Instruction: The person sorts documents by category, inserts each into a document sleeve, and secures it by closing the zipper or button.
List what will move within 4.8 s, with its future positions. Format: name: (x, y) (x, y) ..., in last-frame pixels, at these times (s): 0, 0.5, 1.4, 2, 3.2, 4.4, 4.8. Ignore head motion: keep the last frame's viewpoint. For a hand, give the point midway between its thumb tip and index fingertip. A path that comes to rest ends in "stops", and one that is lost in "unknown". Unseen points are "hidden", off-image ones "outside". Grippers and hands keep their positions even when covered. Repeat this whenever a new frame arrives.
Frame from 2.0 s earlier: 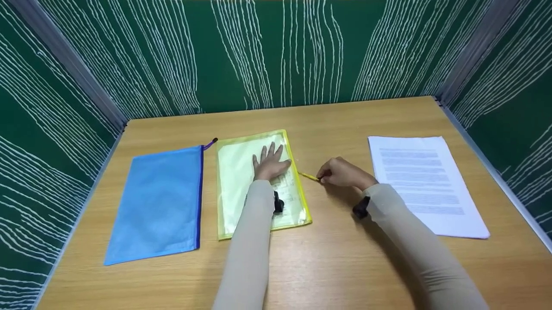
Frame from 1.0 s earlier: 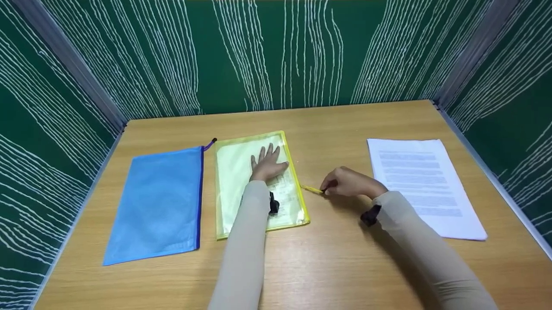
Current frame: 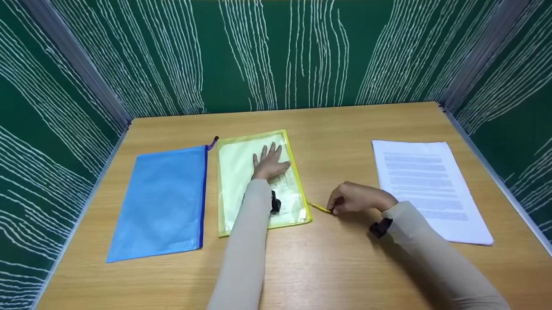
right hand: (342, 210) (346, 220) (350, 228) (350, 227) (324, 180) (312, 171) (312, 171)

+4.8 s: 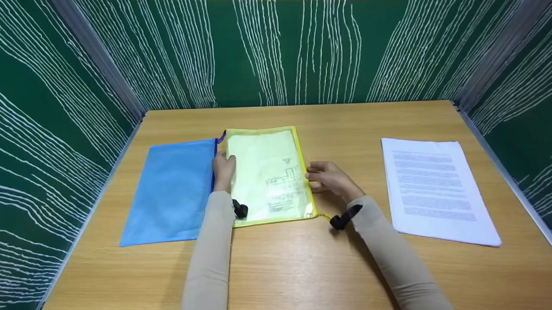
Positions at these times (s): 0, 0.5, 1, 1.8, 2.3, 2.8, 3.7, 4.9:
yellow zipper document sleeve: (267, 175) (273, 176) (285, 174) (319, 167) (332, 168) (339, 170) stops
left hand: (240, 151) (248, 151) (259, 148) (288, 152) (300, 154) (307, 157) (308, 156) (275, 147)
right hand: (319, 167) (318, 174) (333, 170) (370, 162) (383, 162) (389, 165) (391, 167) (410, 151)

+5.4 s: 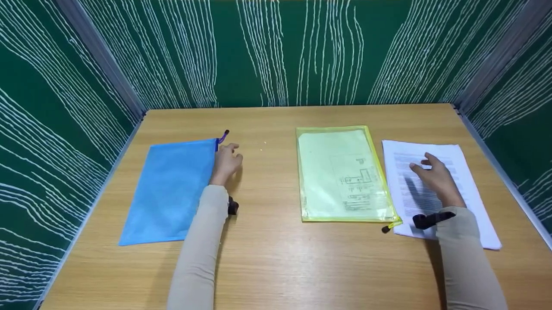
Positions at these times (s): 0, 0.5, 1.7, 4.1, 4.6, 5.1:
blue zipper document sleeve: (174, 190) (174, 190) (174, 190) (177, 191) (190, 189) (204, 189)
stack of white printed papers: (435, 192) (435, 192) (435, 192) (441, 188) (440, 185) (426, 181)
left hand: (251, 148) (233, 153) (224, 160) (226, 160) (240, 160) (251, 159)
right hand: (430, 155) (448, 159) (467, 179) (496, 163) (495, 158) unknown

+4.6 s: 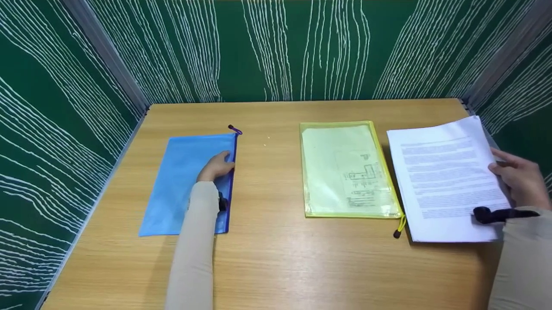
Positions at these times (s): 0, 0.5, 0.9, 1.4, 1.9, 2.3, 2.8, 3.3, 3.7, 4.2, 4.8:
blue zipper document sleeve: (193, 183) (207, 184) (218, 183) (229, 181) (236, 180) (240, 181) (241, 181) (240, 181) (246, 183) stops
stack of white printed papers: (446, 182) (432, 177) (421, 173) (402, 162) (381, 162) (366, 161) (348, 164) (337, 167) (328, 170) (326, 172) (325, 174)
left hand: (243, 155) (254, 154) (265, 153) (277, 153) (280, 151) (282, 150) (282, 149) (282, 150) (289, 150) stops

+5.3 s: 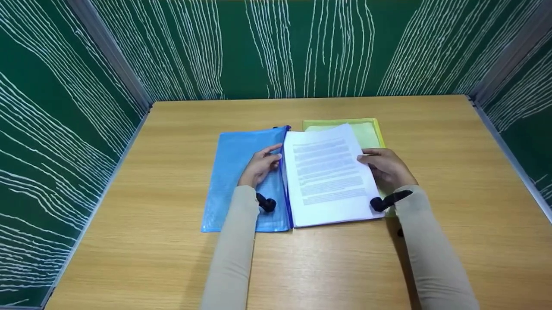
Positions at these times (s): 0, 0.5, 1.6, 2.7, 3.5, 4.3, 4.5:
stack of white printed papers: (328, 175) (326, 173) (319, 169) (306, 172) (302, 172) (294, 174) (293, 174)
right hand: (369, 153) (369, 156) (366, 154) (350, 159) (346, 159) (337, 160) (335, 160)

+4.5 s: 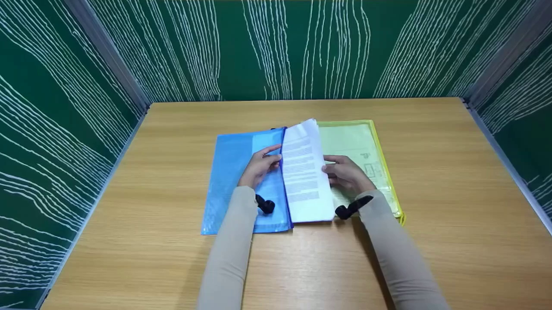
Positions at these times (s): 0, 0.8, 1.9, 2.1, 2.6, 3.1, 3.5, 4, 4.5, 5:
stack of white printed papers: (290, 175) (280, 175) (267, 178) (266, 178) (263, 179) (259, 180) (257, 181) stops
right hand: (332, 161) (321, 162) (308, 163) (308, 163) (305, 163) (302, 164) (300, 166) (299, 166) (299, 167) (305, 166)

